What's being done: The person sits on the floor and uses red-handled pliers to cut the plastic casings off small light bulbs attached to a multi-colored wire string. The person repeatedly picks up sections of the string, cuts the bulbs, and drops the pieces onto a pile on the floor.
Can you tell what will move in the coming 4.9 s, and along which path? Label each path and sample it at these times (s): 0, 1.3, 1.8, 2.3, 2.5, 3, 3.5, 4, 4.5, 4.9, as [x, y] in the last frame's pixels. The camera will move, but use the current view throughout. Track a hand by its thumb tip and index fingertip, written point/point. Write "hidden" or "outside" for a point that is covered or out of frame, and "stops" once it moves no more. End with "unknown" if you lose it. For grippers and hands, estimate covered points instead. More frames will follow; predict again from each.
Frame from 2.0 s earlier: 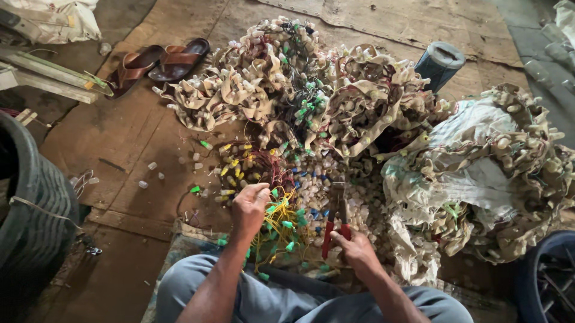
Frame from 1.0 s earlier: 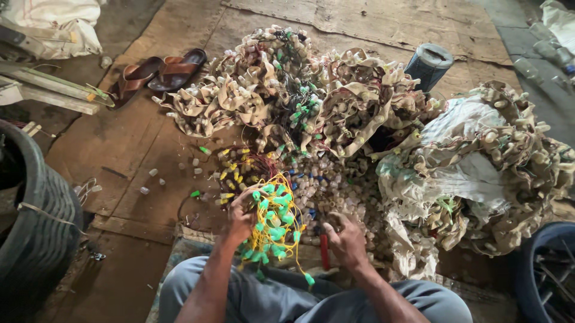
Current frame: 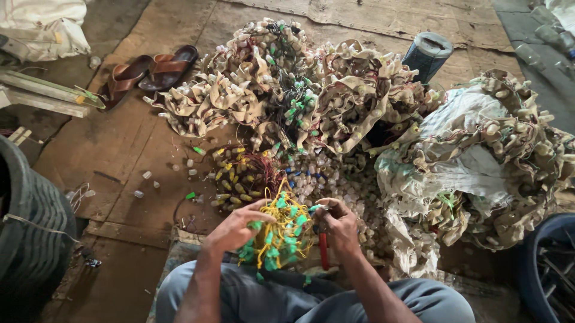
red-handled pliers: [323, 240] [323, 240] [323, 240] [323, 240] [323, 240] [323, 240] [313, 249] [296, 258] [296, 250] [296, 246]
yellow wire string with green bulbs: [281, 233] [253, 234] [253, 232] [253, 232] [251, 232] [251, 232] [253, 233] [261, 238] stops
left hand: [247, 232]/[271, 221] [290, 228]/[285, 229] [289, 228]/[286, 228] [293, 230]/[295, 217] [288, 228]/[287, 217] [291, 222]/[291, 216] [287, 220]/[287, 215] [273, 206]/[274, 204] [277, 209]/[275, 210] [274, 207]/[276, 203]
right hand: [317, 208]/[317, 202] [307, 223]/[303, 217] [311, 219]/[310, 211] [303, 221]/[299, 220] [308, 219]/[302, 218] [329, 220]/[332, 215] [326, 236]/[328, 241] [325, 262]/[320, 246] [321, 257]/[320, 246] [316, 252]/[312, 240]

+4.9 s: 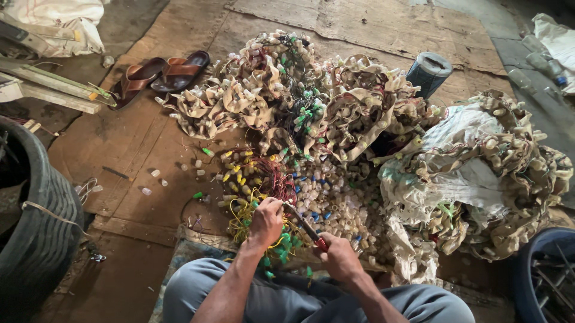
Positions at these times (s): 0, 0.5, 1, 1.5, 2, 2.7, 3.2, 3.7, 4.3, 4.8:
red-handled pliers: [315, 238] [323, 232] [316, 238] [316, 239] [319, 242] [338, 238] [325, 239] [321, 269] stops
left hand: [281, 207]/[283, 204] [282, 210]/[285, 208] [277, 205]/[279, 204] [277, 212]/[281, 212] [279, 216]/[284, 213] [285, 213]/[286, 209] [275, 205]/[274, 200] [260, 206]/[266, 206] [241, 209]/[250, 212] [291, 232]/[299, 221]
right hand: [320, 252]/[317, 240] [315, 238]/[318, 247] [319, 253]/[317, 241] [317, 255]/[314, 243] [319, 256]/[319, 255] [322, 232]/[327, 245] [324, 246]/[327, 244] [309, 227]/[304, 223] [273, 228]/[269, 233] [304, 219]/[305, 234]

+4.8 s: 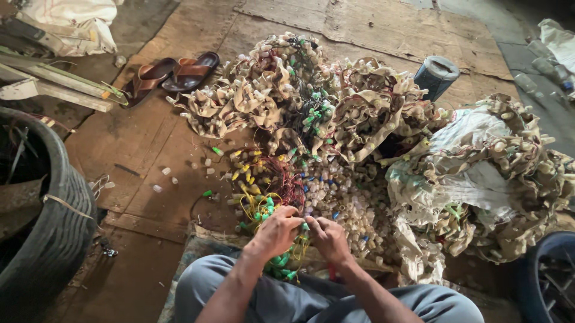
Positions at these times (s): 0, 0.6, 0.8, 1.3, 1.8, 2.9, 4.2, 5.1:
red-handled pliers: [332, 269] [332, 269] [332, 269] [332, 269] [332, 269] [332, 269] [338, 237] [336, 233]
yellow wire string with green bulbs: [271, 237] [261, 227] [260, 226] [261, 226] [260, 225] [260, 226] [261, 226] [256, 228]
left hand: [297, 230]/[305, 219] [301, 226]/[305, 223] [300, 227]/[303, 225] [300, 227]/[302, 227] [301, 227]/[306, 220] [308, 229]/[313, 214] [306, 216]/[305, 213] [297, 208]/[293, 210]
right hand: [309, 218]/[311, 233] [317, 218]/[314, 217] [317, 222]/[314, 223] [318, 222]/[315, 218] [315, 224]/[312, 220] [321, 221]/[320, 219] [332, 255]/[343, 250] [328, 267]/[328, 257]

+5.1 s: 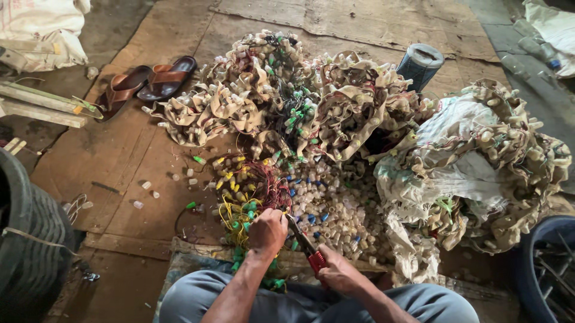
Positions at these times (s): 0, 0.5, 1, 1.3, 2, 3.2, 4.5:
red-handled pliers: [311, 253] [311, 251] [313, 246] [336, 240] [318, 241] [325, 241] [320, 236]
yellow wire string with green bulbs: [245, 238] [243, 230] [243, 233] [244, 234] [255, 234] [258, 236] [262, 216]
left hand: [285, 215]/[281, 218] [287, 219]/[282, 221] [289, 218]/[285, 219] [290, 221]/[287, 221] [104, 2]/[136, 8] [277, 237]/[274, 226] [250, 190]/[246, 191]
right hand: [320, 274]/[320, 263] [318, 270]/[317, 259] [307, 253]/[312, 265] [327, 234]/[332, 250] [313, 249]/[314, 251] [318, 251]/[312, 246] [329, 255]/[333, 249]

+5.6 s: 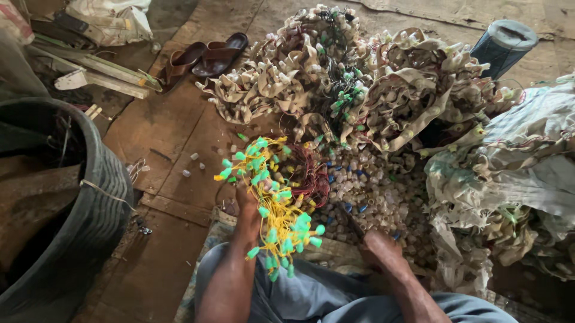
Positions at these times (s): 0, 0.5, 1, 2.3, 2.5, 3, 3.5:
red-handled pliers: [356, 228] [355, 232] [356, 258] stops
yellow wire string with green bulbs: [276, 206] [299, 191] [343, 204] [333, 228] [337, 227] [328, 214] [288, 183]
left hand: [248, 169]/[260, 175] [255, 168]/[269, 159] [278, 185]/[306, 182] [286, 185]/[326, 193] [295, 188]/[327, 197] [321, 211]/[326, 211] [279, 189]/[283, 184]
right hand: [362, 250]/[370, 232] [361, 251]/[368, 227] [357, 218]/[357, 194] [360, 207]/[351, 209] [365, 203]/[357, 204] [369, 196]/[355, 190] [362, 200]/[353, 191]

